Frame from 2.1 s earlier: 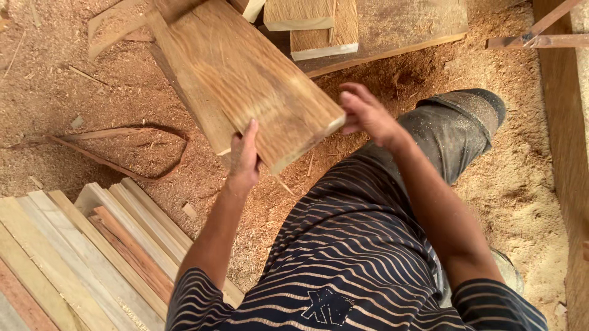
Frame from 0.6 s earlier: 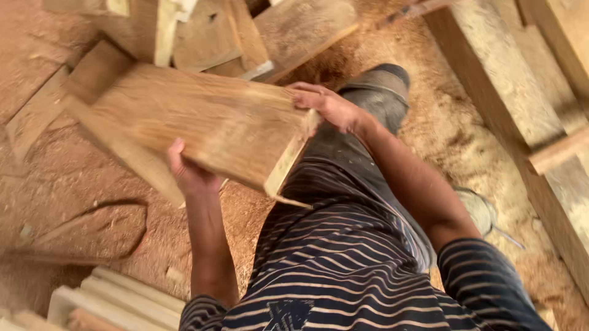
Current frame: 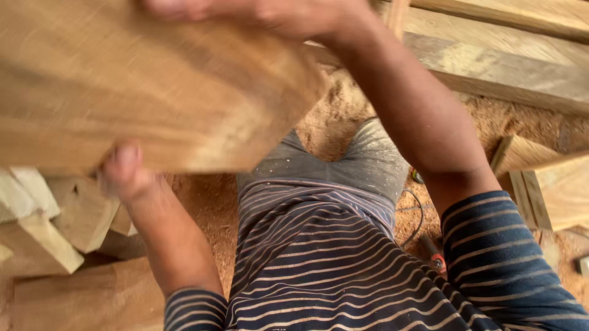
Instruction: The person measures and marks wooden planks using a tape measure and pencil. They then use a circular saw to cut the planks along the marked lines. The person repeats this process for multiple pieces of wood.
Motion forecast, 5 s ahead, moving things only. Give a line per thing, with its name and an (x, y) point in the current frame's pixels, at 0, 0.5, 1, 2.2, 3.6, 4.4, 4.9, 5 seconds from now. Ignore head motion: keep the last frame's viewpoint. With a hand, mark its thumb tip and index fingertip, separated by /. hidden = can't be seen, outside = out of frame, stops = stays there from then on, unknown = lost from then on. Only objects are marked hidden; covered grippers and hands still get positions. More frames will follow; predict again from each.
long wide wooden plank: (147, 83) outside outside (356, 45) (352, 27) (372, 8) (353, 26) (355, 20)
green and black tape measure: hidden hidden hidden hidden (372, 181) (379, 174) (396, 171) (402, 157)
dark marking pencil: hidden hidden hidden hidden (405, 132) (405, 150) (406, 163) (412, 148)
left hand: (129, 129)/(77, 82) outside outside (311, 56)/(308, 13) (285, 52)/(318, 16) (299, 20)/outside (296, 60)/(323, 24) (303, 71)/(322, 30)

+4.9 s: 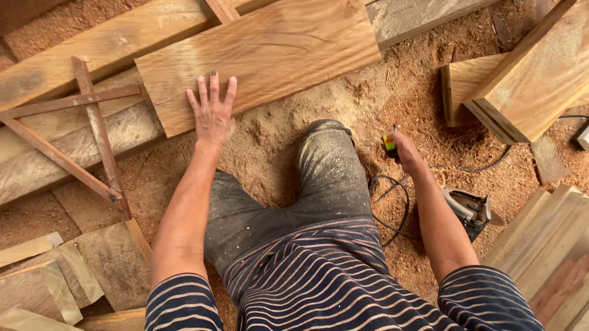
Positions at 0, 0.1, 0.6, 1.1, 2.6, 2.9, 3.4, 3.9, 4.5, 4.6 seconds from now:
green and black tape measure: (391, 145) (388, 136) (309, 147) (281, 143) (168, 77) (184, 92) (191, 97) (349, 36) (380, 36) (379, 35)
dark marking pencil: (396, 130) (392, 118) (305, 143) (272, 143) (207, 136) (188, 140) (170, 134) (160, 132) (292, 71) (295, 70)
left hand: (234, 118)/(233, 75) (247, 126)/(236, 83) (312, 144)/(316, 133) (278, 141)/(278, 144) (208, 124)/(216, 133) (187, 128)/(194, 135) (175, 123)/(176, 129) (164, 117)/(171, 124) (296, 57)/(309, 64) (310, 57)/(313, 65)
right hand: (387, 137)/(386, 139) (384, 129)/(381, 130) (308, 162)/(306, 152) (283, 149)/(287, 145) (195, 82)/(194, 65) (201, 88)/(208, 85) (213, 96)/(220, 92) (357, 43)/(364, 38) (370, 41)/(378, 39) (369, 42)/(378, 40)

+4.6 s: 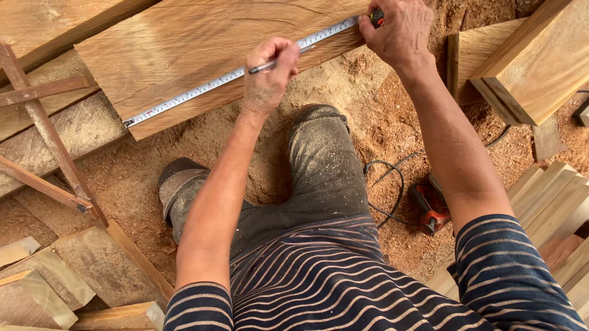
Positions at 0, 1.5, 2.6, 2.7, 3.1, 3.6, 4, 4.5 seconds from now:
short dusty wooden plank: (543, 61) (543, 61) (543, 61) (543, 61) (543, 61) outside outside outside
green and black tape measure: (376, 18) (378, 26) (347, 144) (354, 139) (430, 138) stops
dark marking pencil: (274, 63) (288, 59) (245, 174) (238, 177) (244, 167) (266, 146) stops
left hand: (291, 48)/(296, 55) (311, 47)/(310, 51) (242, 158)/(258, 163) (235, 161)/(254, 164) (250, 151)/(261, 160) (272, 130)/(282, 144) (272, 121)/(284, 137) (272, 124)/(286, 139)
right hand: (365, 20)/(375, 17) (362, 25)/(372, 28) (307, 128)/(307, 130) (315, 123)/(315, 125) (421, 111)/(429, 115) (505, 95)/(514, 107) (524, 63)/(504, 78) (507, 55)/(486, 67)

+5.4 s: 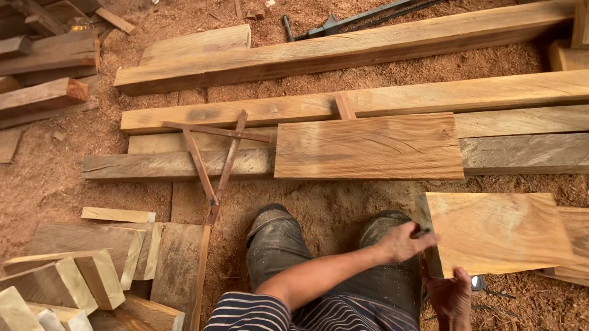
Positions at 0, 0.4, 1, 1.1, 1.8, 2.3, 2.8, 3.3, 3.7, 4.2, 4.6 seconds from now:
short dusty wooden plank: (497, 232) (457, 241) (341, 156) (329, 148) (316, 143) (315, 147) (313, 146) (314, 144) (314, 145) (320, 148) (319, 147)
dark marking pencil: (421, 233) (399, 253) (270, 160) (253, 147) (246, 176) (242, 184) (241, 185) (239, 187) (238, 190) (238, 183) (242, 173)
left hand: (433, 239)/(419, 239) (415, 269)/(404, 269) (273, 161)/(278, 156) (265, 160)/(256, 159) (261, 183)/(244, 172) (255, 186)/(242, 178) (253, 187)/(240, 183) (255, 185)/(240, 182) (255, 186)/(239, 181) (251, 185)/(246, 181) (250, 167)/(254, 176)
right hand: (457, 268)/(452, 267) (492, 273)/(476, 250) (354, 183)/(348, 186) (342, 189)/(337, 195) (368, 189)/(386, 171) (366, 187)/(382, 167) (365, 186)/(382, 165) (365, 184)/(380, 167) (366, 184)/(379, 165) (371, 188)/(386, 169) (381, 180)/(398, 169)

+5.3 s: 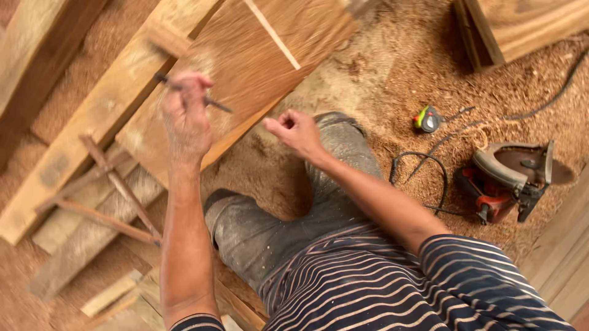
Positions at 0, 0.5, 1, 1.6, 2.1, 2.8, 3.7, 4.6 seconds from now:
short dusty wooden plank: (214, 83) (229, 87) (224, 90) (224, 91) (224, 98) (218, 111) (288, 105) outside
dark marking pencil: (193, 93) (299, 67) (290, 52) (294, 50) (136, 142) (135, 171) (125, 118) (185, 139)
left hand: (189, 85)/(208, 91) (313, 64)/(306, 71) (306, 47)/(293, 57) (305, 49)/(295, 61) (149, 136)/(149, 145) (165, 162)/(151, 175) (163, 115)/(148, 134) (212, 141)/(192, 148)
right hand: (264, 125)/(277, 125) (267, 124)/(291, 105) (264, 127)/(289, 110) (265, 124)/(290, 105) (296, 78)/(311, 64) (315, 109)/(325, 123) (387, 137)/(370, 116) (459, 61)/(459, 81)

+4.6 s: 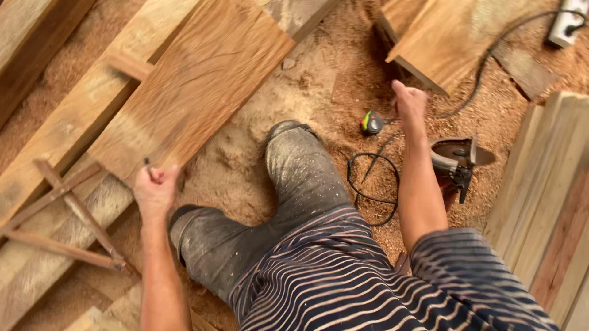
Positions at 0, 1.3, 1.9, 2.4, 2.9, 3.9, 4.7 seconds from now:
long wide wooden plank: (193, 87) (192, 87) (190, 88) (217, 79) (202, 86) (207, 90) (207, 90)
dark marking pencil: (149, 169) (150, 171) (147, 160) (211, 132) (207, 135) (260, 165) (260, 165)
triangular wooden carpenter's square: (60, 216) (60, 216) (60, 216) (60, 216) (60, 216) (51, 206) (200, 113)
short narrow wooden batten: (129, 64) (129, 64) (230, 121) (246, 115) (250, 114) (251, 111) hidden
left hand: (177, 168)/(157, 177) (164, 169)/(141, 181) (172, 161)/(136, 167) (214, 152)/(184, 135) (209, 139)/(191, 141) (116, 243)/(123, 246) (205, 175)/(169, 147)
right hand: (397, 78)/(399, 94) (250, 104)/(258, 89) (240, 115)/(238, 115) (261, 107)/(255, 115) (267, 115)/(261, 122) (268, 128)/(266, 119) (264, 95)/(260, 104)

